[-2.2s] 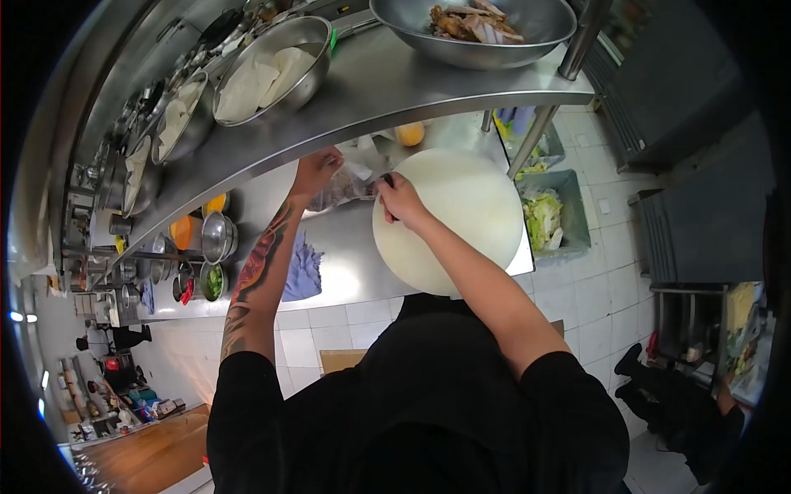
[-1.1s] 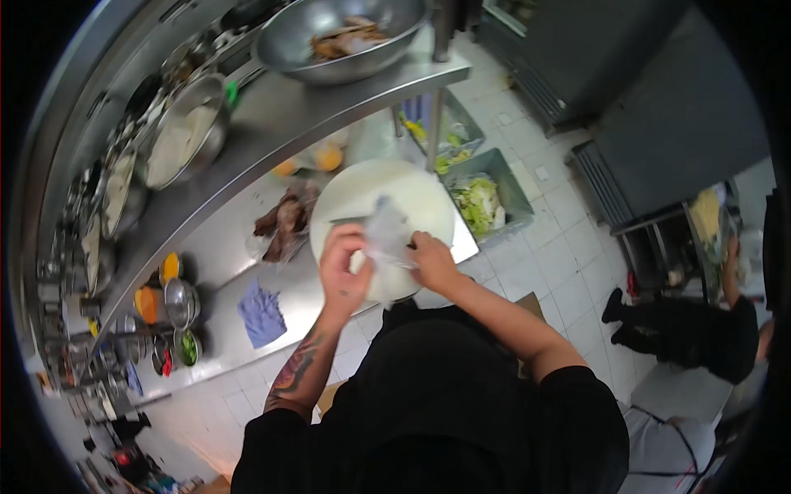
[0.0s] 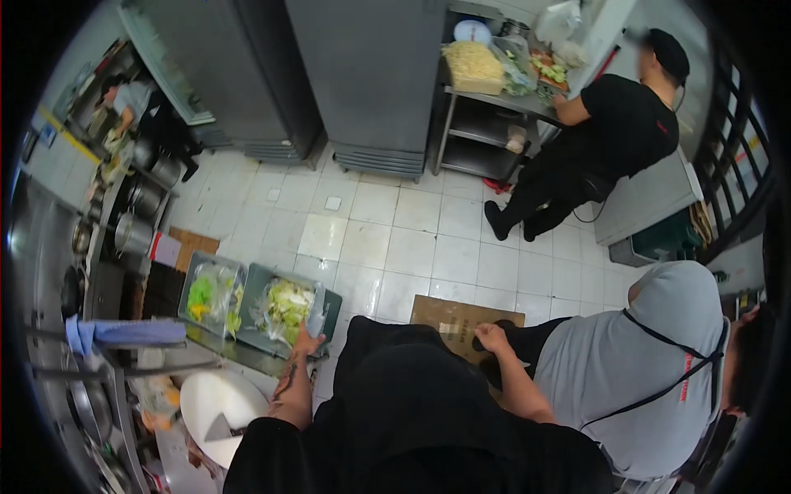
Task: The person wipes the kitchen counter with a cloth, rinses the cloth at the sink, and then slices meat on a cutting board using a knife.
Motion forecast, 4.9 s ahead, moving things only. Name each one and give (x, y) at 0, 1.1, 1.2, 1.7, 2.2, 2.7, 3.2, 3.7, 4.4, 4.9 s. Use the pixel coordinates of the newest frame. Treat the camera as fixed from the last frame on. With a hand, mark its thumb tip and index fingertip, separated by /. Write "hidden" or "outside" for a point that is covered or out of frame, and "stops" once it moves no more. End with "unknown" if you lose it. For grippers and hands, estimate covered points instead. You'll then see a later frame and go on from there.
large translucent plastic bag: (559, 22) (559, 22) (559, 22) (559, 22) (559, 21) (528, 25) (485, 36) (411, 312) (340, 433) outside
left hand: (325, 334)/(300, 315) (362, 103)/(361, 94) (393, 61)/(391, 48) (436, 31)/(414, 9) (436, 25)/(421, 7) (423, 201)/(416, 204) (419, 280)/(419, 286) (408, 307)/(383, 316) (361, 422)/(369, 427) (352, 490)/(346, 482)
right hand: (474, 328)/(476, 325) (468, 135)/(468, 135) (486, 89)/(484, 92) (556, 58)/(559, 59) (554, 43)/(554, 48) (528, 33)/(529, 39) (473, 62)/(468, 66) (382, 298)/(383, 315) (350, 417)/(326, 449) outside/(322, 488)

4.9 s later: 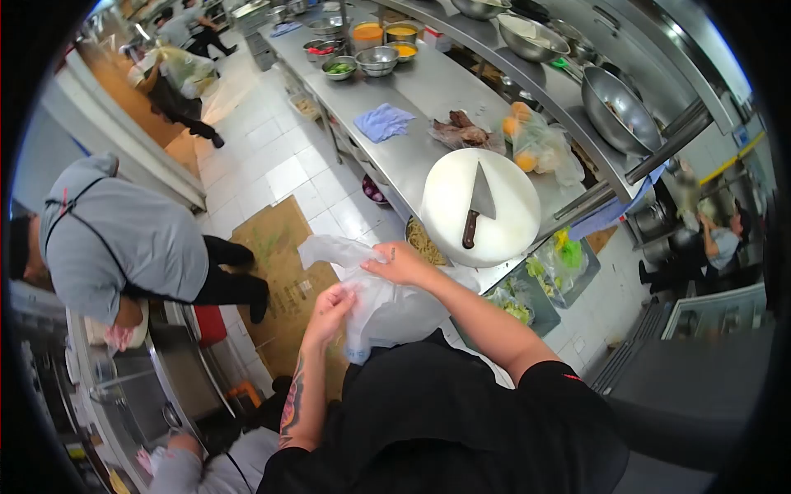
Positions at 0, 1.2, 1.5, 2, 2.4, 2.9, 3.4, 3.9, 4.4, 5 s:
large translucent plastic bag: (381, 303) (320, 239) (306, 182) (376, 191) (423, 70) (450, 77) (420, 77) (394, 122) (389, 140) (401, 118)
left hand: (349, 287)/(358, 285) (287, 236)/(291, 233) (340, 202)/(338, 181) (340, 198)/(346, 197) (382, 81)/(387, 82) (438, 73)/(441, 66) (371, 84)/(384, 70) (365, 73)/(376, 79) (374, 128)/(373, 134) (372, 97)/(377, 96)
right hand: (363, 264)/(369, 256) (437, 207)/(436, 197) (339, 202)/(331, 161) (435, 200)/(426, 178) (480, 146)/(498, 121) (482, 151)/(502, 135) (469, 138)/(484, 126) (432, 166)/(431, 174) (409, 165)/(422, 159) (455, 143)/(460, 140)

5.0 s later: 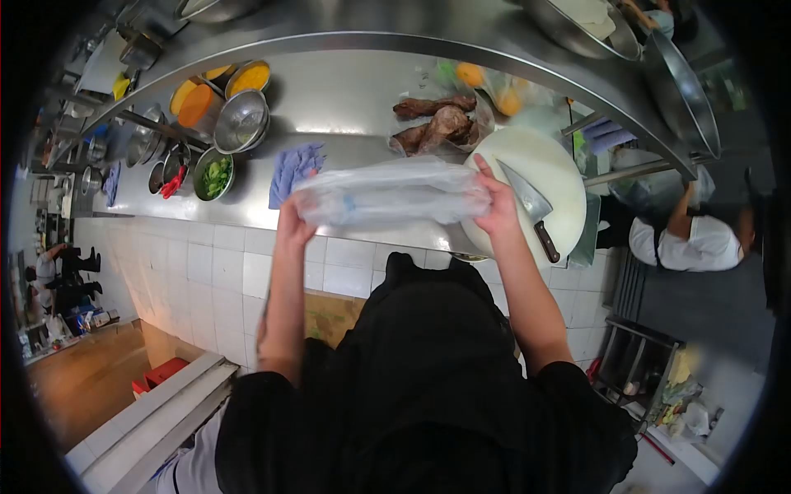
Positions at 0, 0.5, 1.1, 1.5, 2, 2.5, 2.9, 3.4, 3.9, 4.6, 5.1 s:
chef's knife with dark handle: (533, 205) (533, 205) (533, 205) (533, 205) (533, 205) (529, 200) (573, 229) (576, 223) (568, 236) (561, 217) (587, 240)
strip of roasted meat: (446, 125) (446, 125) (446, 125) (446, 125) (446, 125) (443, 116) (442, 86) (541, 209) (531, 214) (533, 209) (532, 199)
left hand: (308, 186)/(311, 179) (341, 213)/(335, 190) (365, 208)/(365, 195) (358, 220)/(365, 182) (378, 216)/(379, 178) (458, 120)/(449, 98) (458, 96)/(436, 73) (546, 221)/(555, 198) (548, 217)/(549, 210) (542, 215)/(547, 205) (542, 205)/(545, 190)
right hand: (476, 172)/(470, 159) (427, 189)/(431, 181) (394, 210)/(389, 201) (419, 195)/(416, 171) (416, 207)/(413, 194) (540, 236)/(550, 206) (586, 253)/(580, 239) (586, 247)/(588, 230) (581, 263)/(585, 257) (577, 237)/(580, 240) (599, 262)/(600, 255)

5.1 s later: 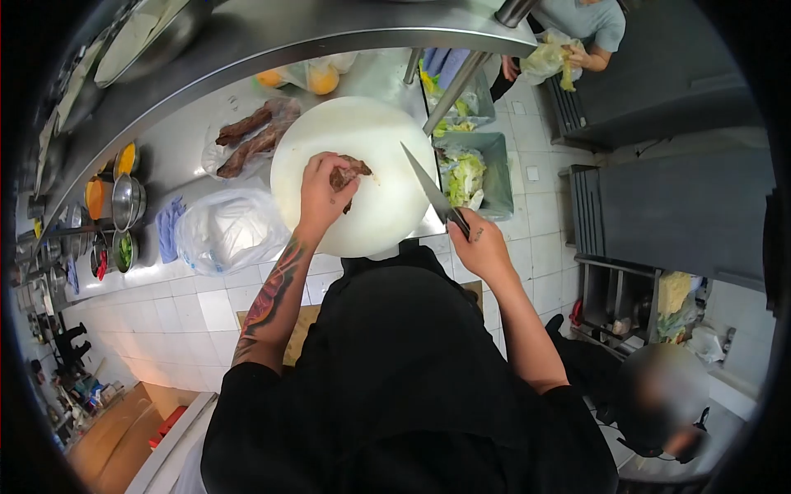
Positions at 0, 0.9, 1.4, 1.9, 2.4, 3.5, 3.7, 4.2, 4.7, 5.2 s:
chef's knife with dark handle: (436, 198) (418, 194) (407, 185) (406, 206) (385, 208) (384, 171) (353, 171) (353, 165) (406, 175) (408, 194)
strip of roasted meat: (345, 177) (337, 183) (348, 191) (336, 197) (337, 197) (348, 204) (346, 205) (347, 205) (340, 181) (356, 195)
left hand: (356, 179)/(348, 162) (333, 153)/(335, 153) (357, 176)/(341, 155) (330, 177)/(301, 171) (329, 178)/(298, 179) (336, 187)/(307, 189) (338, 189)/(307, 194) (338, 190)/(307, 193) (347, 181)/(330, 151) (365, 206)/(367, 186)
right hand: (455, 221)/(460, 211) (435, 219)/(442, 212) (424, 209)/(429, 199) (429, 230)/(434, 220) (412, 229)/(422, 220) (400, 203)/(411, 200) (372, 196)/(383, 191) (369, 184)/(384, 181) (422, 204)/(426, 192) (432, 222)/(443, 220)

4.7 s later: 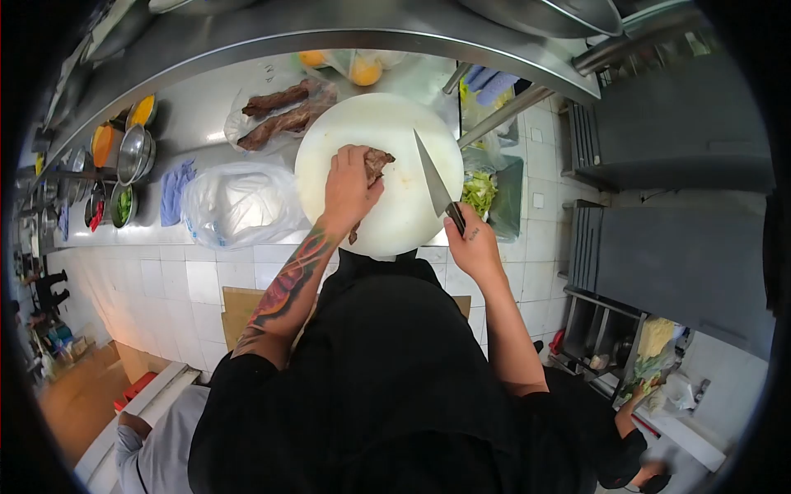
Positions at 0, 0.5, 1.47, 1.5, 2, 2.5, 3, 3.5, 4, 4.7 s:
chef's knife with dark handle: (436, 184) (436, 203) (418, 193) (422, 197) (402, 181) (433, 211) (429, 207) (416, 200) (402, 189) (401, 193)
strip of roasted meat: (370, 177) (385, 194) (376, 201) (377, 201) (376, 199) (375, 203) stops
left hand: (377, 179)/(366, 145) (391, 206)/(398, 188) (391, 200)/(398, 187) (391, 201)/(398, 188) (391, 200)/(396, 186) (389, 200)/(394, 187) (390, 201)/(391, 188) (386, 205)/(390, 192) stops
right hand: (449, 216)/(454, 205) (456, 236)/(465, 235) (447, 218)/(463, 218) (452, 225)/(469, 225) (430, 207)/(447, 203) (458, 238)/(477, 239) (452, 229)/(472, 228) (449, 226)/(468, 223) (432, 210)/(450, 210) (430, 214)/(448, 211)

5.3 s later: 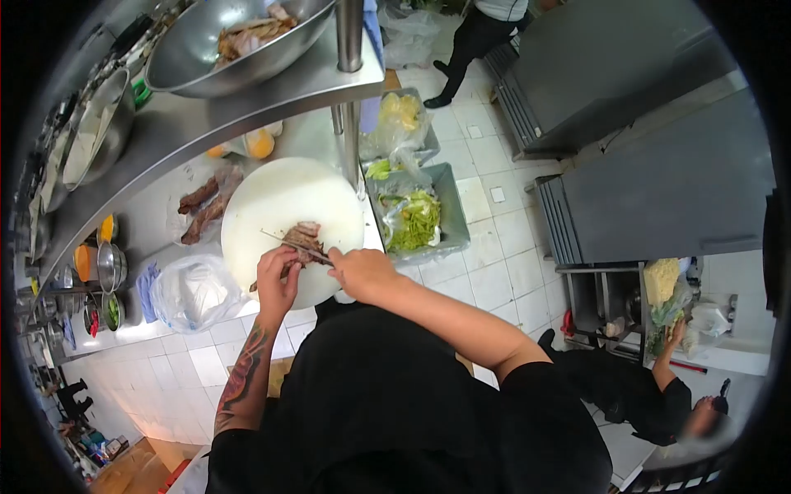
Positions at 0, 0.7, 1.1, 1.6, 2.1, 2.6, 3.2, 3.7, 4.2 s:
chef's knife with dark handle: (303, 248) (304, 247) (300, 240) (315, 263) (289, 249) (306, 263) (290, 253) (299, 265) (302, 268)
strip of roasted meat: (287, 259) (285, 263) (279, 267) (273, 265) stops
left hand: (297, 262)/(295, 253) (294, 262)/(291, 253) (282, 267)/(277, 260) (290, 265)/(287, 258) (289, 262)/(287, 256) (286, 267)/(285, 260) (283, 274)/(280, 265) stops
right hand: (332, 270)/(340, 258) (335, 264)/(344, 254) (332, 252)/(339, 240) (343, 277)/(356, 267) (317, 258)/(329, 247) (333, 275)/(350, 265) (317, 265)/(330, 253) (327, 277)/(343, 268) (321, 278)/(338, 268)

